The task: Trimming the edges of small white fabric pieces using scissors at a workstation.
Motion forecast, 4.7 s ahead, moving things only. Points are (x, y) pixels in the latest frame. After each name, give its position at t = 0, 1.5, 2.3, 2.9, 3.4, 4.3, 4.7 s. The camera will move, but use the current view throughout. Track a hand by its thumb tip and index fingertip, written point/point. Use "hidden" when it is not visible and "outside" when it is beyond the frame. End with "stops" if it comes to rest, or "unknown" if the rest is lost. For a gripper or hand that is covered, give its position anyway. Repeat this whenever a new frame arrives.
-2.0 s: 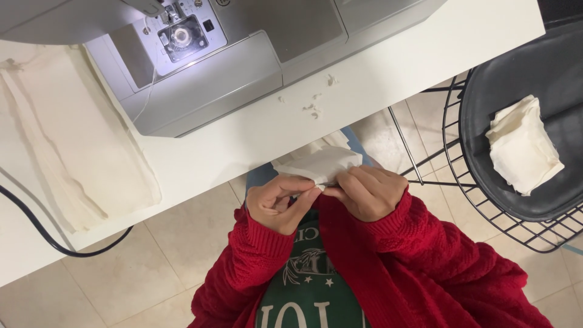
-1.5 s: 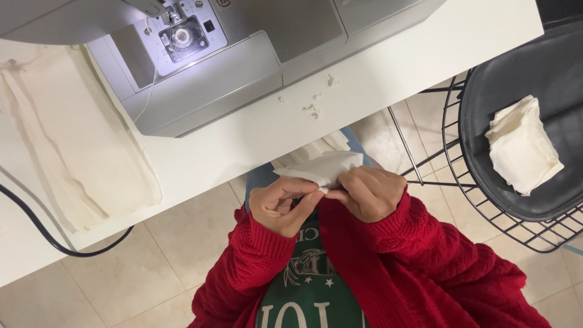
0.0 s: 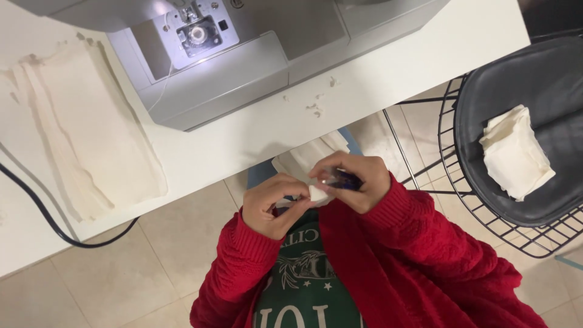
small dark-handled thread scissors: (339, 180) (327, 189) (324, 186) (330, 188) (360, 172) (470, 169) outside
small white fabric piece: (316, 191) (321, 180) (321, 179) (324, 183) (336, 199) (405, 190) (565, 131)
left hand: (308, 199)/(309, 198) (306, 199)/(307, 190) (306, 198)/(310, 188) (306, 200)/(312, 190) (326, 198)/(323, 172) (312, 187)/(312, 162) (261, 181)/(253, 158)
right hand: (320, 185)/(314, 172) (321, 187)/(333, 181) (317, 187)/(331, 178) (318, 188)/(332, 181) (341, 192)/(344, 185) (452, 167)/(456, 171) (577, 134)/outside

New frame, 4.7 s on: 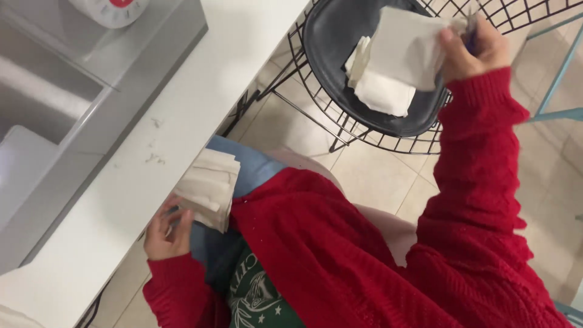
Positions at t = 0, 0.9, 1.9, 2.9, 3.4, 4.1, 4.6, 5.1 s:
small dark-handled thread scissors: (471, 32) (449, 63) (245, 195) (252, 181) (248, 195) (241, 198) (236, 200) (256, 182)
small white fabric piece: (410, 49) (387, 84) stops
small white fabric piece: (202, 190) (222, 188) (211, 219) (203, 198) (198, 202) (178, 206) (181, 207) (169, 232)
left hand: (194, 217)/(174, 200) (212, 197)/(201, 195) (233, 206)/(226, 202) (224, 197)/(216, 195) (230, 202)/(218, 198) (222, 209)/(213, 206) (230, 211)/(220, 208) (220, 216)/(219, 207)
right hand: (440, 37)/(448, 35) (418, 57)/(416, 50) (235, 210)/(247, 197) (242, 197)/(250, 191) (238, 206)/(251, 200) (231, 206)/(252, 210) (232, 203)/(260, 213) (247, 227)/(229, 198)

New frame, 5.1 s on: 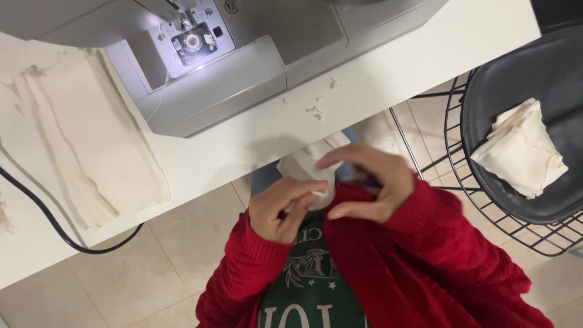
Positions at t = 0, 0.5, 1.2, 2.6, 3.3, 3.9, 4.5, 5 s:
small dark-handled thread scissors: (363, 181) (394, 169) (365, 170) (327, 200) (328, 201) (331, 199) (359, 185) (413, 154)
small white fabric piece: (319, 185) (337, 183) (330, 190) (326, 188) (328, 186) (329, 188) (337, 204) (350, 192)
left hand: (312, 194)/(318, 186) (306, 211)/(308, 187) (318, 210)/(313, 210) (312, 203)/(311, 205) (316, 204)/(316, 207) (322, 204)/(320, 208) (330, 201)/(323, 186) (310, 212)/(311, 207)
right hand: (333, 215)/(332, 183) (373, 162)/(375, 156) (341, 169)/(348, 161) (317, 195)/(331, 192) (322, 197)/(335, 192) (320, 198)/(334, 191) (339, 196)/(341, 181) (395, 145)/(397, 144)

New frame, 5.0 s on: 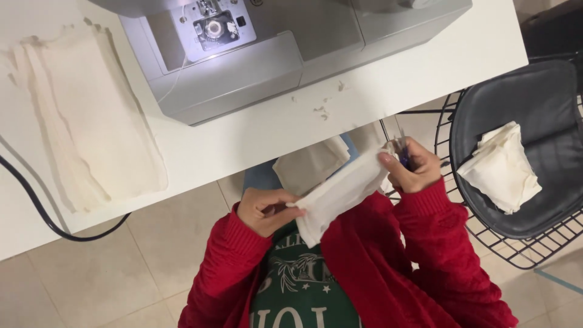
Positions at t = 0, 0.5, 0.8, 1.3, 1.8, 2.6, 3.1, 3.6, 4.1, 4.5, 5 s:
small dark-handled thread scissors: (403, 158) (340, 198) (335, 200) (334, 192) (333, 184) (336, 180) (346, 173) (341, 178) (336, 187) (334, 188) (330, 190)
small white fabric piece: (342, 193) (310, 178) (323, 193) (318, 184) (316, 174) (321, 167) (326, 173) (321, 169) (317, 174) stops
left hand: (302, 211)/(303, 207) (301, 195)/(301, 189) (304, 201)/(306, 192) (309, 202)/(310, 187) (315, 191)/(312, 184) (316, 184)/(313, 178) (318, 185)/(315, 176) (316, 191)/(316, 180) (315, 198)/(314, 186) (315, 199)/(314, 189) (317, 198)/(317, 191)
right hand: (386, 148)/(387, 147) (326, 208)/(340, 195) (318, 212)/(341, 200) (315, 203)/(341, 200) (316, 196)/(336, 192) (321, 191)/(339, 187) (331, 184)/(345, 178) (327, 185)/(349, 181) (322, 186)/(349, 184) (323, 186)/(348, 183) (320, 193)/(345, 187)

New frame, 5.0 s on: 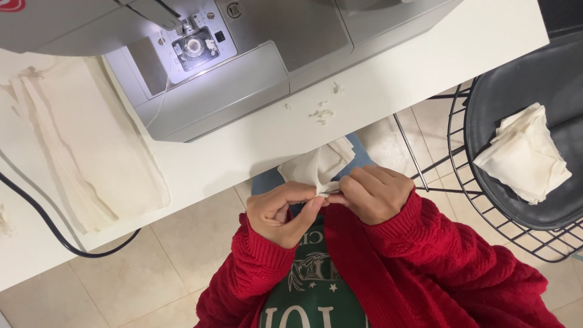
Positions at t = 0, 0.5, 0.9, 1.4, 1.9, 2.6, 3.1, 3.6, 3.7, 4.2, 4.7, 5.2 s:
small dark-handled thread scissors: (332, 191) (334, 191) (335, 192) (335, 194) (383, 162) (333, 181) (339, 192) (338, 193) (337, 193) (331, 196) (327, 196) (336, 191)
small white fabric piece: (319, 178) (320, 178) (321, 179) (301, 213) (328, 183) (315, 209) (321, 198) (318, 196) (318, 196) (318, 193) (319, 195) (328, 195)
left hand: (318, 201)/(318, 194) (320, 204)/(319, 196) (319, 202)/(319, 195) (305, 205)/(302, 177) (300, 199)/(299, 196) (314, 203)/(310, 202) (307, 202)/(305, 198) (309, 203)/(308, 199) (310, 202)/(308, 198) (312, 200)/(311, 200) (316, 201)/(315, 203) (317, 199)/(318, 201)
right hand: (322, 195)/(349, 189) (323, 198)/(348, 189) (323, 198)/(346, 189) (315, 208)/(314, 186) (360, 156)/(365, 150) (315, 186)/(310, 170) (328, 200)/(339, 183) (324, 197)/(336, 186) (324, 196)/(336, 186) (323, 186)/(336, 188) (319, 187)/(335, 188) (332, 192)/(343, 184)

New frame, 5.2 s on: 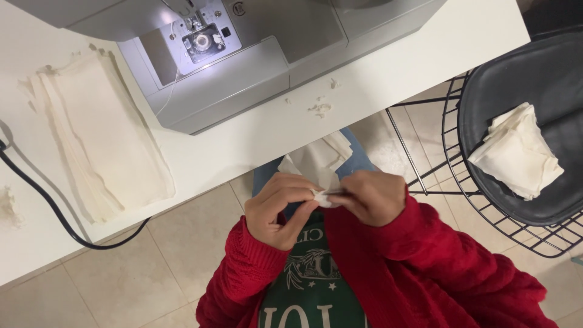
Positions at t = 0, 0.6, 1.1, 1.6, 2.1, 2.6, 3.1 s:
small dark-handled thread scissors: (335, 192) (440, 191) (578, 180) (475, 156) (342, 184) (331, 179) (346, 195)
small white fabric piece: (326, 188) (400, 197) (522, 164) (511, 160) stops
small white fabric piece: (311, 158) (311, 158) (311, 158) (305, 171) (307, 179) (329, 203) (326, 189)
left hand: (316, 198)/(318, 200) (313, 195)/(305, 164) (292, 180)/(277, 158) (282, 181)/(272, 169) (293, 200)/(291, 191) (310, 202)/(308, 192) (310, 195)/(310, 185)
right hand: (332, 193)/(342, 186) (421, 199)/(431, 173) (558, 171)/(565, 167) (460, 149)/(462, 142) (325, 180)/(319, 172) (316, 185)/(310, 174) (336, 202)/(344, 189)

